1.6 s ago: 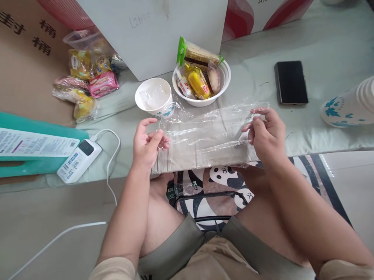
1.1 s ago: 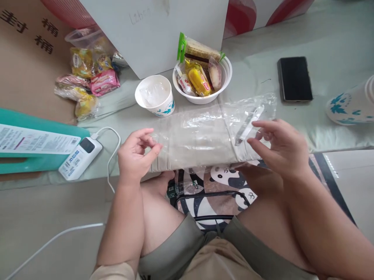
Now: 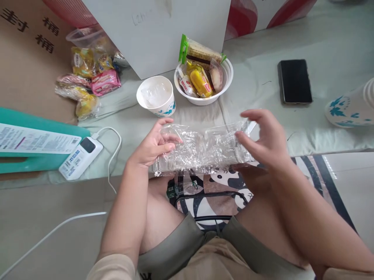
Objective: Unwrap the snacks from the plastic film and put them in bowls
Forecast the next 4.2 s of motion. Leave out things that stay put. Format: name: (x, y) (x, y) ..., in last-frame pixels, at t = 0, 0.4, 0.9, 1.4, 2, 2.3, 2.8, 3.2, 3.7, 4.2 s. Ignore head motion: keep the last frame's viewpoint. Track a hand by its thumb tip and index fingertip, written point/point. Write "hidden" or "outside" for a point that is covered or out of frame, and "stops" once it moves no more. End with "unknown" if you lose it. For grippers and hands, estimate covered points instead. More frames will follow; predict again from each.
clear plastic film sheet: (205, 148) (191, 174) (199, 139) (203, 153) (197, 142) (197, 140) (199, 141) (201, 146) (139, 105) hidden
left hand: (177, 147)/(173, 122) (167, 163)/(179, 138) (196, 142)/(196, 135) (182, 139)/(183, 142) (187, 142)/(181, 124) (190, 138)/(189, 136) (179, 134)/(179, 136) (205, 152)/(199, 132) (142, 113)/(134, 112) (162, 99)/(163, 99)
right hand: (236, 133)/(239, 117) (195, 161)/(192, 152) (212, 127)/(212, 127) (217, 137)/(219, 142) (211, 133)/(213, 130) (208, 140)/(204, 139) (215, 133)/(212, 135) (206, 147)/(214, 148) (211, 137)/(210, 139) (223, 124)/(221, 117)

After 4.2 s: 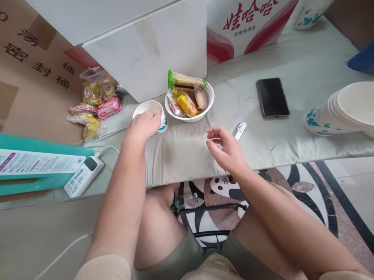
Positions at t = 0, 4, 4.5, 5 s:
left hand: (156, 121)/(156, 122) (129, 144)/(131, 151) (157, 133)/(157, 143) (135, 140)/(136, 146)

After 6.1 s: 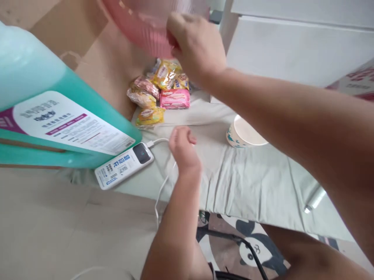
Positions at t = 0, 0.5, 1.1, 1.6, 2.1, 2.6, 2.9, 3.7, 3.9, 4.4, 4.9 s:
pink translucent scalloped bowl: (153, 19) (303, 142) (324, 135) (339, 136) stops
pink and white snack packs: (175, 99) (175, 99) (175, 99) (175, 99) (175, 99) (217, 126) (215, 116) (358, 144) (319, 189) (265, 168) (279, 169)
white utility knife: (314, 198) (314, 198) (314, 198) (314, 198) (314, 198) (314, 198) (314, 198) (314, 198) (314, 198) (328, 193) outside
film-wrapped yellow snack bundle: (147, 110) (147, 110) (147, 110) (147, 110) (154, 120) (163, 128) (165, 126) (161, 126) stops
red-brown snack packet: (144, 86) (144, 86) (144, 86) (158, 100) (175, 116) (194, 134) (196, 152) stops
yellow and green wrapped snack packets: (166, 74) (166, 74) (166, 74) (166, 74) (180, 86) (197, 101) (198, 109) (196, 107) stops
small clear-wrapped pastry: hidden hidden hidden hidden hidden hidden hidden (215, 119) (221, 127) stops
left hand: (187, 129)/(186, 135) (207, 120)/(211, 122) (217, 125)/(210, 127) (180, 134)/(178, 140) (159, 130)/(157, 127) (152, 129)/(149, 127) (162, 123)/(158, 119) (304, 153)/(295, 155) (357, 195)/(328, 175) (300, 168)/(302, 167) (321, 173)/(302, 164)
right hand: (163, 50)/(170, 55) outside (359, 168)/(369, 143) (131, 88)/(137, 71) unknown

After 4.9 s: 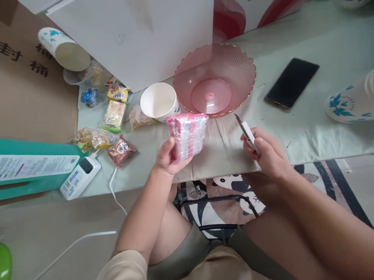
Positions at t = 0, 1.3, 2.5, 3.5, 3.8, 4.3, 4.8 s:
pink and white snack packs: (188, 135) (200, 148) (195, 154) (189, 158) (188, 159) (190, 149) (184, 142)
clear plastic film wrapper: hidden (211, 150) (190, 194) (167, 191) (166, 193) (190, 162) (199, 159)
white utility knife: (247, 134) (238, 141) stops
left hand: (173, 132)/(193, 125) (199, 156)/(199, 129) (193, 140)/(207, 137) (189, 139)/(203, 140) (189, 143)/(206, 144) (180, 140)/(194, 149) (172, 134)/(184, 131)
right hand: (247, 137)/(240, 145) (210, 161)/(208, 144) (209, 160)/(215, 164) (210, 168)/(212, 168) (210, 169)/(213, 170) (239, 129)/(244, 136) (219, 147)/(222, 147)

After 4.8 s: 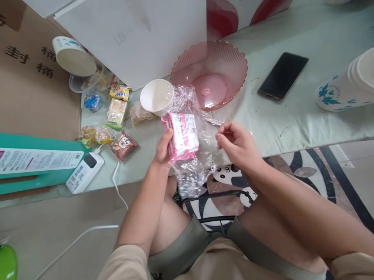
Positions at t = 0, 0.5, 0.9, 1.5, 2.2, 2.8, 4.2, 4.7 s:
pink and white snack packs: (183, 136) (188, 139) (197, 135) (211, 84) stops
clear plastic film wrapper: (196, 148) (192, 157) (174, 144) (159, 147) (195, 136) (200, 140) (200, 141) (201, 146)
left hand: (170, 124)/(181, 123) (169, 121)/(191, 124) (140, 126)/(160, 121) (134, 124)/(149, 120) (174, 134)/(172, 136) (158, 130)/(159, 130) (160, 132)/(160, 130) (150, 120)/(154, 137)
right hand: (214, 136)/(217, 136) (197, 145)/(197, 141) (193, 147)/(192, 142) (190, 110)/(196, 72) (214, 120)/(218, 122) (236, 120)/(241, 122) (238, 124)/(238, 127) (252, 114)/(247, 132)

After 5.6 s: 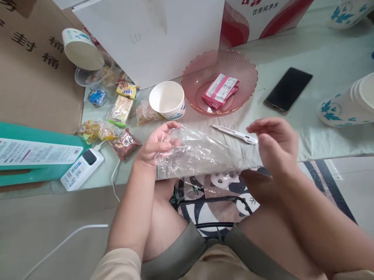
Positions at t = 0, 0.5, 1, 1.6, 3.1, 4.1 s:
clear plastic film wrapper: (205, 154) (212, 148) (214, 150) (225, 148) (214, 163) (212, 143)
left hand: (175, 147)/(177, 128) (177, 134)/(175, 128) (204, 152)/(203, 152) (191, 141)/(193, 128) (207, 158)/(204, 166) (192, 138)/(184, 121)
right hand: (252, 136)/(249, 126) (222, 145)/(220, 131) (223, 145)/(226, 128) (244, 133)/(246, 110) (224, 145)/(227, 133) (222, 143)/(234, 117)

